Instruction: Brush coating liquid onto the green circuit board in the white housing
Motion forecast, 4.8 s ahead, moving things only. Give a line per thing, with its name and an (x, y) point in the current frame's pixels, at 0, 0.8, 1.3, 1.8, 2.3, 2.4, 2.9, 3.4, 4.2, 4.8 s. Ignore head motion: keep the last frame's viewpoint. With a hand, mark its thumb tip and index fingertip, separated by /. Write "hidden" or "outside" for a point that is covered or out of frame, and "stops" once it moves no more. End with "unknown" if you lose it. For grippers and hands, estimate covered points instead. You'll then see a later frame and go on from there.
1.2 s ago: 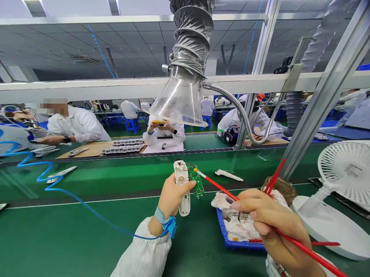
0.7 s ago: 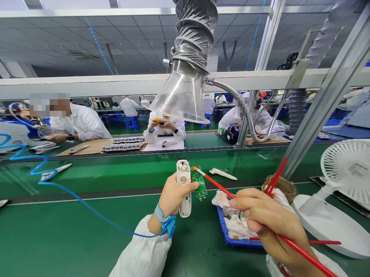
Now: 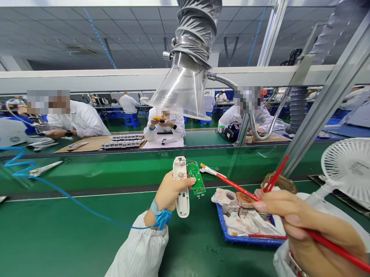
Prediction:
long red paintbrush: (283, 216) (293, 212) (320, 192) (319, 195) (287, 218) (283, 221) (277, 220) (277, 212) (277, 214) (347, 183)
white housing with green circuit board: (182, 186) (186, 176) (212, 164) (212, 164) (212, 164) (212, 164) hidden hidden hidden hidden
white housing with green circuit board: (212, 172) (212, 172) (212, 172) (210, 176) (204, 188) (198, 193) (190, 197) (187, 196) (190, 195) (225, 164)
left hand: (196, 179)/(187, 181) (197, 168)/(191, 169) (196, 159)/(192, 158) unknown
right hand: (284, 222)/(284, 214) (268, 203)/(269, 202) (298, 191)/(305, 185) (291, 190)/(300, 184) (252, 205)/(258, 203) (247, 207)/(251, 208) (238, 206)/(240, 209) (251, 204)/(257, 211) (241, 200)/(247, 208) (316, 174)/(334, 177)

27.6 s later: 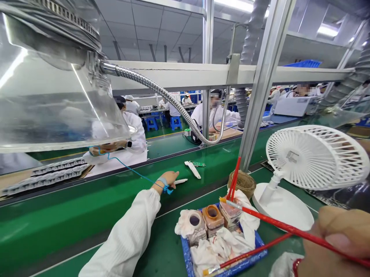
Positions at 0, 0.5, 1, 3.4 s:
white housing with green circuit board: (179, 182) (134, 200) (82, 275) (160, 191)
left hand: (174, 167)/(175, 168) (134, 186)/(135, 185) (103, 246)/(107, 237) (162, 184)/(165, 181)

